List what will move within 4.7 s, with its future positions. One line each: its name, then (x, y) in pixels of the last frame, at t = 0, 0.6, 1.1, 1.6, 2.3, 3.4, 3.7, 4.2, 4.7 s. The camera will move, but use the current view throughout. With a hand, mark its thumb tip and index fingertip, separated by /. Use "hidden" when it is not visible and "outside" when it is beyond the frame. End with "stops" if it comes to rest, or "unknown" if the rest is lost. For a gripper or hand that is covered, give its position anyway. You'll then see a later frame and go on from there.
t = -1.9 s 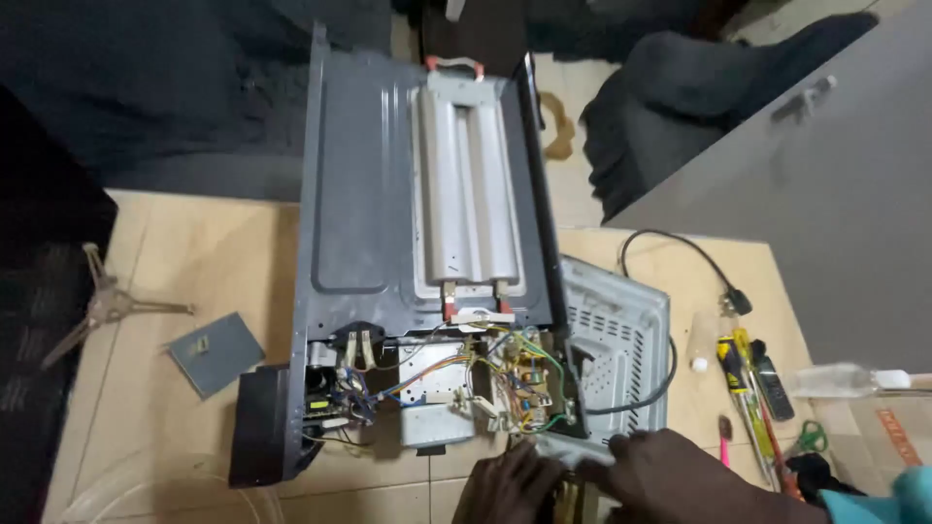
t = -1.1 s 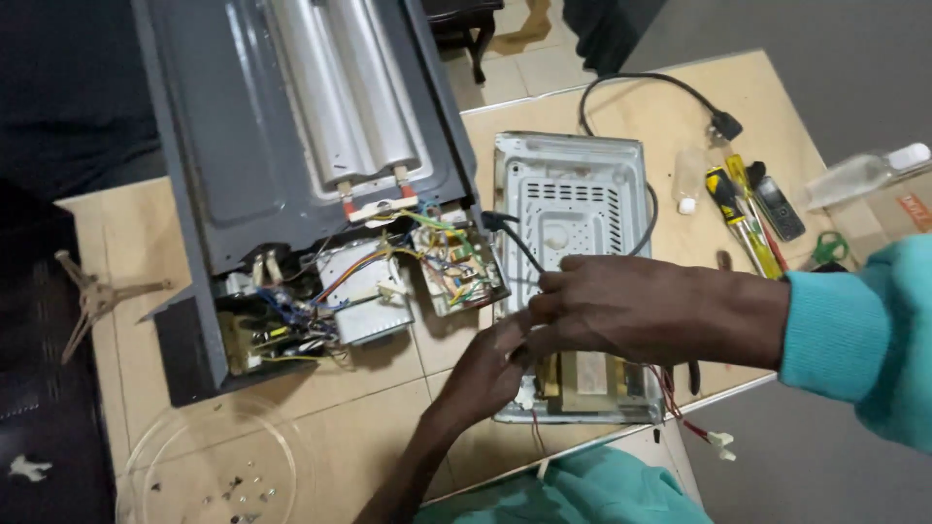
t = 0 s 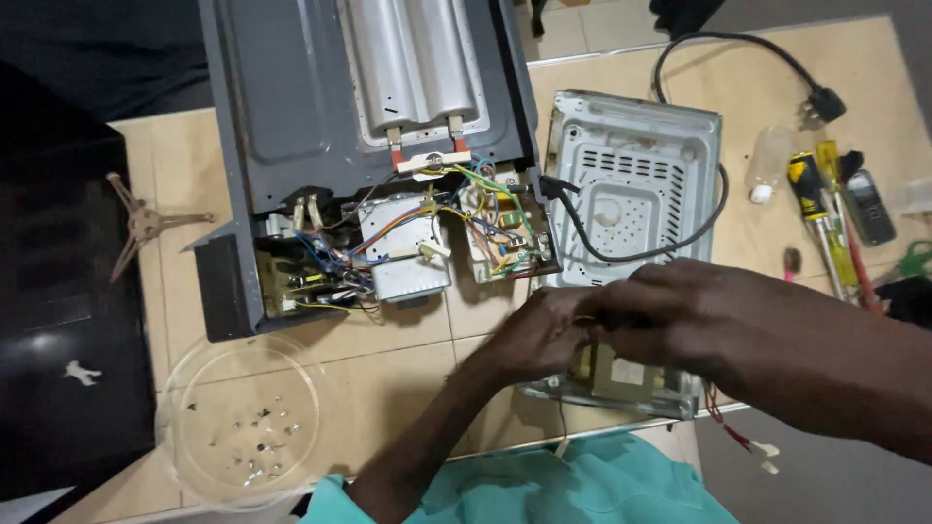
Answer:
black and yellow long screwdriver: (594, 317) (585, 331) (586, 317) (586, 315) (612, 314) (618, 314) (617, 305) (611, 311) (611, 312)
grey metal base plate with transformer: (626, 250) (620, 248) (607, 244) (602, 249) (607, 253) (608, 243) stops
left hand: (591, 331)/(626, 321) (590, 344)/(631, 318) (597, 334)/(615, 318) (576, 335)/(612, 321) (568, 326)/(623, 301) (592, 324)/(616, 312) (586, 325)/(614, 309) (567, 326)/(614, 313) (533, 337)/(576, 310)
right hand: (666, 358)/(604, 347) (651, 367)/(615, 381) (632, 353)/(591, 335) (716, 345)/(564, 322) (620, 338)/(630, 307) (621, 342)/(615, 313) (633, 344)/(621, 290) (672, 338)/(619, 310) (644, 330)/(610, 305)

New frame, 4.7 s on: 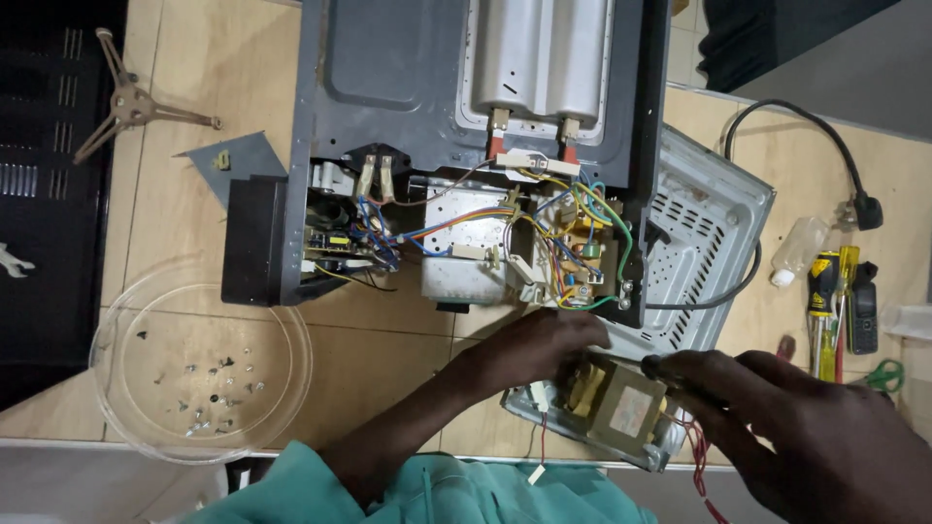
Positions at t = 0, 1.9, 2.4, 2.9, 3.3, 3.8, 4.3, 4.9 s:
black and yellow long screwdriver: (667, 373) hidden (886, 478) (777, 485) outside outside outside outside
grey metal base plate with transformer: (658, 291) (719, 340) (756, 336) (736, 321) (687, 324) (666, 322) stops
red wires with white connector: (699, 475) (699, 475) (699, 475) (699, 475) (699, 475) (699, 475) (727, 456) (764, 432)
left hand: (549, 359)/(608, 348) (579, 459)/(584, 404) (729, 413)/(699, 393) (707, 405)/(685, 394) (669, 395)/(653, 388) (665, 394)/(650, 383) (667, 454)/(719, 457) (756, 436)/(726, 423)

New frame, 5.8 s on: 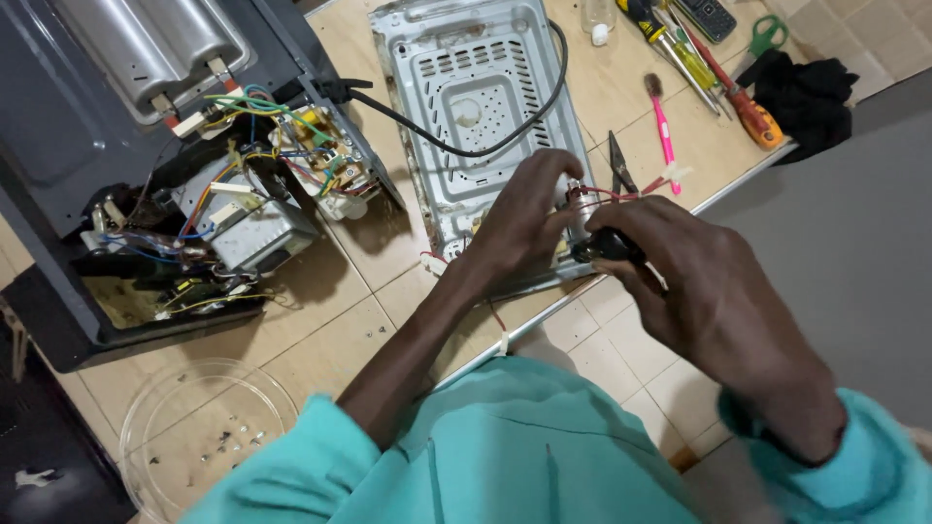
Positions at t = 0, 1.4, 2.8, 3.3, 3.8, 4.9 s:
black and yellow long screwdriver: (604, 247) (614, 258) (595, 253) (607, 272) (602, 268) (609, 271)
left hand: (574, 215)/(584, 185) (580, 267)/(593, 271) (573, 269)/(588, 268) (568, 266)/(588, 269) (578, 270)/(594, 266) (585, 271)/(591, 266)
right hand: (595, 261)/(575, 235) (594, 291)/(625, 258) (614, 306)/(609, 231) (672, 298)/(619, 228) (690, 312)/(614, 313) (673, 309)/(595, 234)

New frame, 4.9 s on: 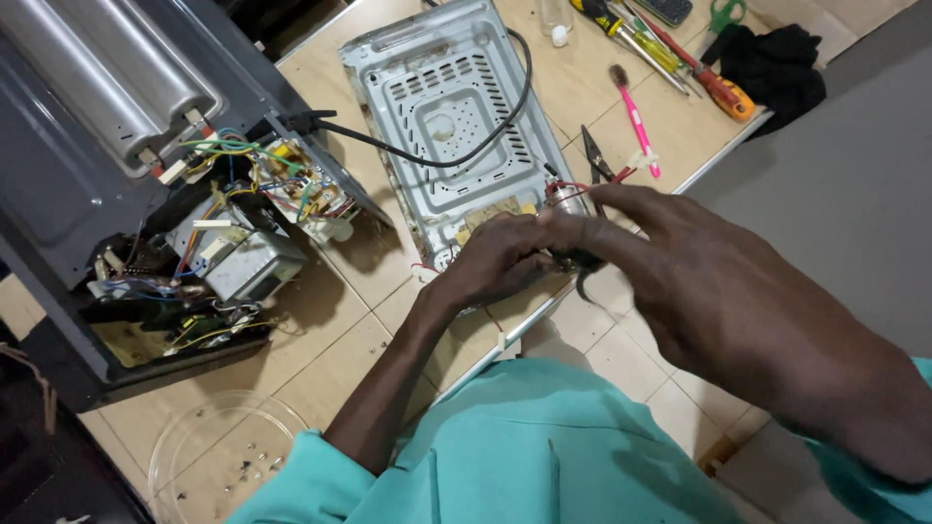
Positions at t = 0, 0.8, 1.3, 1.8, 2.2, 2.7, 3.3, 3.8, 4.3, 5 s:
black and yellow long screwdriver: (574, 256) (584, 254) (553, 257) (348, 361) (250, 430) (343, 398) (691, 159) (600, 124) (590, 134) (580, 133)
left hand: (557, 261)/(565, 255) (553, 256)/(567, 259) (550, 251)/(554, 255) (409, 333)/(427, 343) (299, 420)/(312, 424) (339, 445)/(363, 440) (543, 198)/(539, 165) (525, 272)/(507, 191) stops
right hand: (628, 282)/(543, 220) (643, 253)/(611, 179) (551, 278)/(559, 252) (542, 270)/(544, 260) (433, 363)/(432, 351) (423, 363)/(416, 338) (781, 146)/(748, 162) (586, 141)/(605, 100) (577, 152)/(592, 113) (571, 153)/(580, 119)

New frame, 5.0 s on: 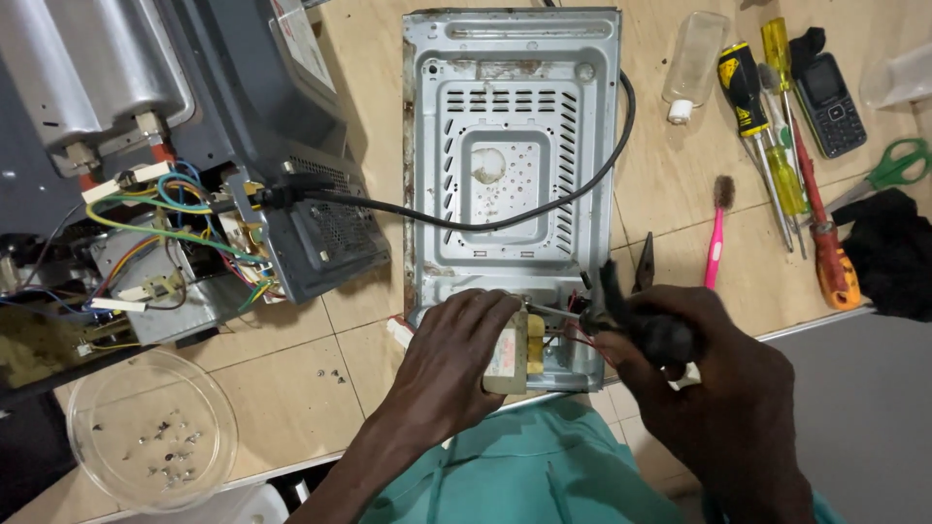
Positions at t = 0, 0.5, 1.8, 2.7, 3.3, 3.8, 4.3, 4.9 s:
black and yellow long screwdriver: (626, 327) (591, 343) hidden (498, 367) (550, 368) hidden hidden (565, 349)
left hand: (503, 399)/(519, 303) (502, 398)/(515, 305) (525, 337)/(547, 350) (515, 365)/(550, 362) (541, 371)/(567, 346) (539, 353)/(565, 313) (539, 334)/(561, 319) (577, 351)/(543, 314)
right hand: (603, 347)/(637, 308) (567, 366)/(600, 320) (573, 425)/(470, 383) (540, 400)/(473, 408) (556, 460)/(476, 417) (551, 410)/(490, 411) (598, 398)/(551, 392) (556, 413)/(537, 353)

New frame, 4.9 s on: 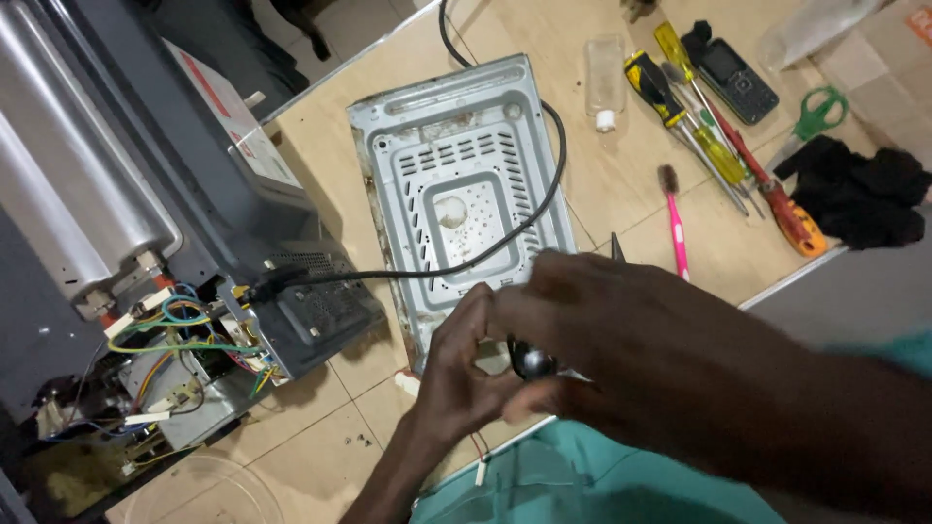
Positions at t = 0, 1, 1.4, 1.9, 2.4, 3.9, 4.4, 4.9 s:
black and yellow long screwdriver: (530, 358) (501, 344) (513, 332) (521, 321) (531, 325) (574, 285) (589, 263) (588, 256)
left hand: (548, 357)/(511, 332) (510, 340)/(534, 338) (532, 354)/(537, 303) (516, 321)/(535, 269) (527, 333)/(546, 287) (536, 319)/(546, 276) (507, 312)/(551, 304) (510, 309)/(543, 314)
right hand: (526, 415)/(499, 367) (572, 380)/(508, 397) (573, 361)/(508, 355) (543, 345)/(490, 328) (562, 346)/(501, 327) (549, 318)/(563, 260) (561, 292)/(580, 243) (561, 279)/(576, 235)

